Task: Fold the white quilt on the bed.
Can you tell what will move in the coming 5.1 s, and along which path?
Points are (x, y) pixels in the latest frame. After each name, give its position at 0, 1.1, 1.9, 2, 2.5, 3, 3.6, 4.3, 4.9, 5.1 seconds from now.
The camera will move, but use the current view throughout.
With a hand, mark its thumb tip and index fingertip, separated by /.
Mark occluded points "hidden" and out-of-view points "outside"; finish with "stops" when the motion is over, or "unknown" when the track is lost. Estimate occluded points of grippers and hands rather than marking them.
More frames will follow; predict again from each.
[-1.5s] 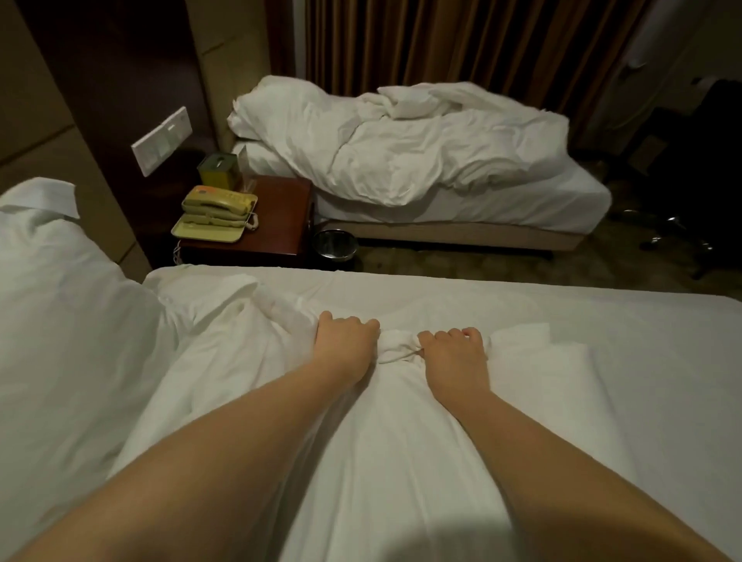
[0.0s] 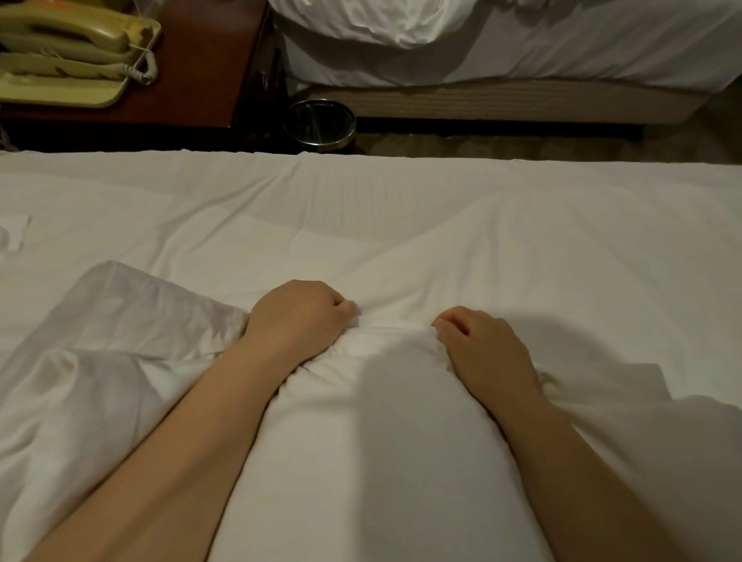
white folded quilt: (371, 452) (381, 483) outside outside outside (415, 501) (355, 467) stops
left hand: (353, 300)/(345, 328) (357, 303)/(330, 336) (407, 514)/(420, 379) unknown
right hand: (443, 319)/(429, 327) (450, 312)/(475, 375) (588, 467)/(527, 406) outside/(508, 488) outside/(698, 389) (625, 407)/(590, 392) outside/(576, 517) (27, 417)/(108, 311) (80, 393)/(146, 309) (20, 463)/(81, 352)

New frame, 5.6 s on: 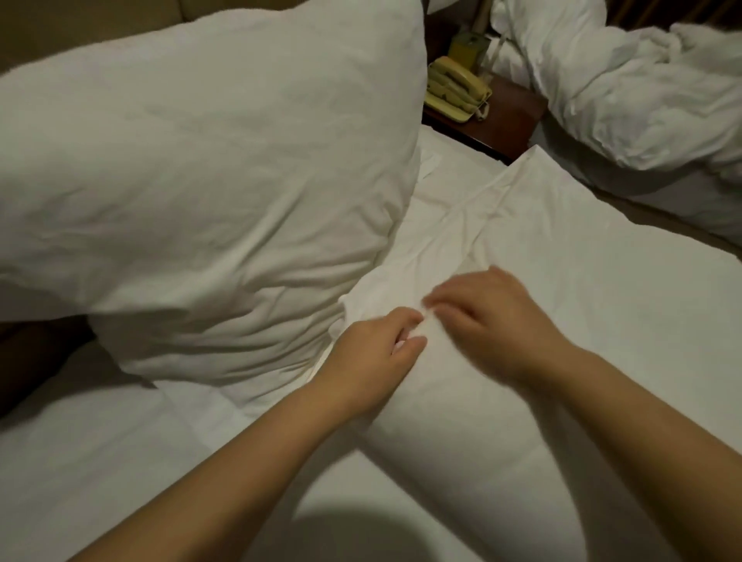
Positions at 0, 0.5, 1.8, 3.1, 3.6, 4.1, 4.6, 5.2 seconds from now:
white folded quilt: (551, 359) (578, 355) (612, 402) (730, 477) stops
white pillow: (232, 197) (232, 197) (232, 197) (295, 216) (354, 213) (290, 325) outside outside
left hand: (422, 328)/(422, 305) (365, 363)/(347, 394) (312, 431)/(312, 406) outside (81, 99)/(143, 113) unknown
right hand: (436, 301)/(418, 298) (399, 319)/(397, 307) (361, 351)/(370, 337) (91, 374)/(214, 248) outside/(192, 74) unknown

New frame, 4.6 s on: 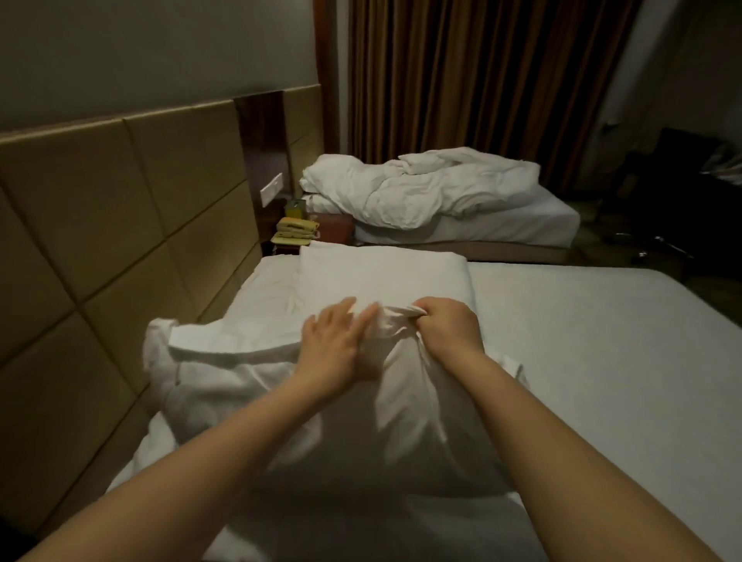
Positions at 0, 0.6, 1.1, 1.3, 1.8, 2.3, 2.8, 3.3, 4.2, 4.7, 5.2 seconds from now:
white folded quilt: (388, 284) (388, 284) (388, 284) (388, 284) (388, 284) (388, 284) (388, 284) (388, 284) (380, 305) (379, 310) (376, 313)
white pillow: (342, 400) (539, 396) (609, 343) (587, 338) (610, 361) (610, 361) (610, 361) (610, 361) hidden hidden hidden
left hand: (382, 369)/(370, 299) (560, 304)/(547, 312) (712, 224)/(702, 235) (708, 234)/(691, 247) (612, 264)/(605, 281) (394, 288)/(390, 281) (366, 285)/(366, 274) (385, 269)/(379, 262) (387, 290)/(378, 297) (384, 292)/(374, 300) (386, 293)/(375, 304)
right hand: (420, 316)/(406, 320) (684, 263)/(662, 266) (713, 258)/(706, 284) (702, 238)/(683, 247) (619, 266)/(610, 255) (406, 289)/(411, 277) (383, 284)/(391, 276) (392, 274)/(405, 263) (390, 292)/(398, 295) (387, 294)/(396, 302) (383, 295)/(391, 308)

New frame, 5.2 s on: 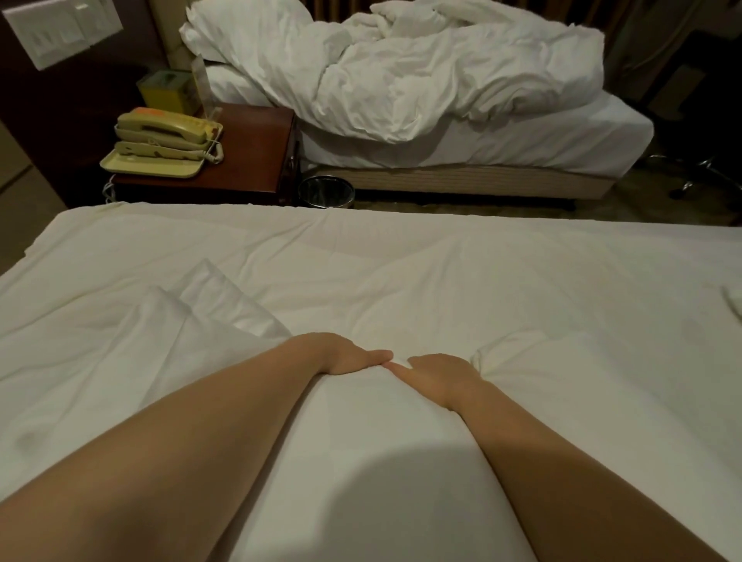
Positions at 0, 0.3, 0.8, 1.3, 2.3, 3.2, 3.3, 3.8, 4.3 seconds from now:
white folded quilt: (371, 452) (355, 464) (271, 500) outside outside outside outside outside outside
left hand: (391, 350)/(355, 361) (385, 357)/(355, 376) (282, 420)/(258, 398) outside outside outside outside unknown
right hand: (381, 356)/(398, 377) (372, 361)/(392, 380) (265, 375)/(318, 394) outside outside outside outside unknown

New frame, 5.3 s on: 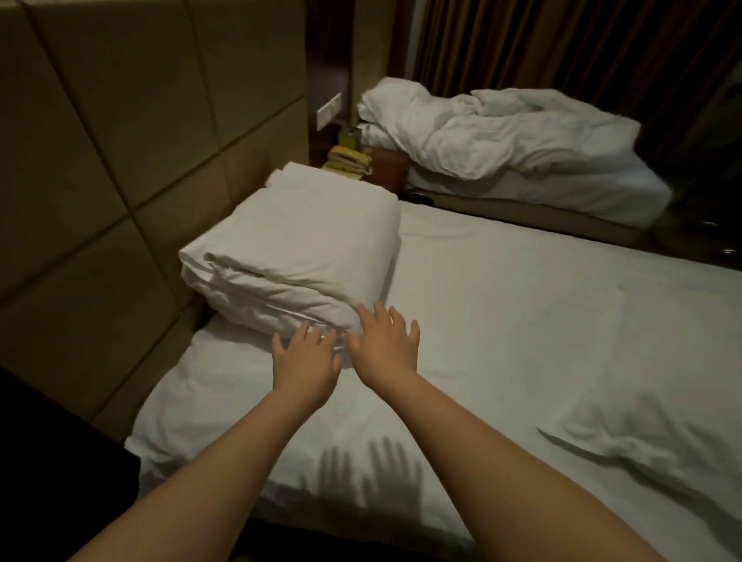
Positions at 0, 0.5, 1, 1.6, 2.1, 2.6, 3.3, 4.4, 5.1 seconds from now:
white pillow: (667, 388) (667, 388) (667, 388) (664, 402) (652, 397) (510, 283) (291, 199) (336, 192) (336, 192)
left hand: (336, 345)/(334, 321) (569, 349)/(559, 313) (731, 363)/(718, 335) (686, 354)/(637, 360) (697, 304)/(701, 324) (543, 161)/(524, 176) (234, 35)/(241, 63) (340, 107)/(337, 106) (633, 20)/(621, 11)
right hand: (353, 328)/(361, 299) (573, 344)/(581, 321) outside outside outside (716, 182)/(693, 189) (363, 60)/(358, 62) (353, 96)/(365, 90) outside

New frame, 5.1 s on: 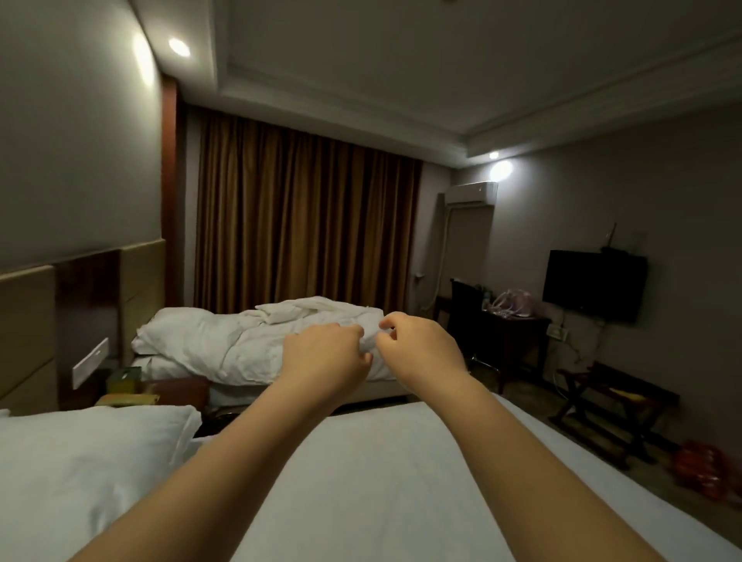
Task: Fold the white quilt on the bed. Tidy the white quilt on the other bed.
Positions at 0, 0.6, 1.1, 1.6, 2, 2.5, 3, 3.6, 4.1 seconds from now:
left hand: (369, 337)/(359, 325) (547, 466)/(534, 450) (678, 412)/(665, 404) outside outside (723, 327)/(709, 318) (688, 310)/(677, 302) (601, 302)/(592, 297) (523, 301)/(518, 299)
right hand: (383, 327)/(376, 321) (599, 474)/(575, 462) (721, 423)/(702, 416) outside outside (737, 328)/(726, 319) (688, 313)/(678, 305) (600, 300)/(593, 295) (524, 299)/(518, 297)

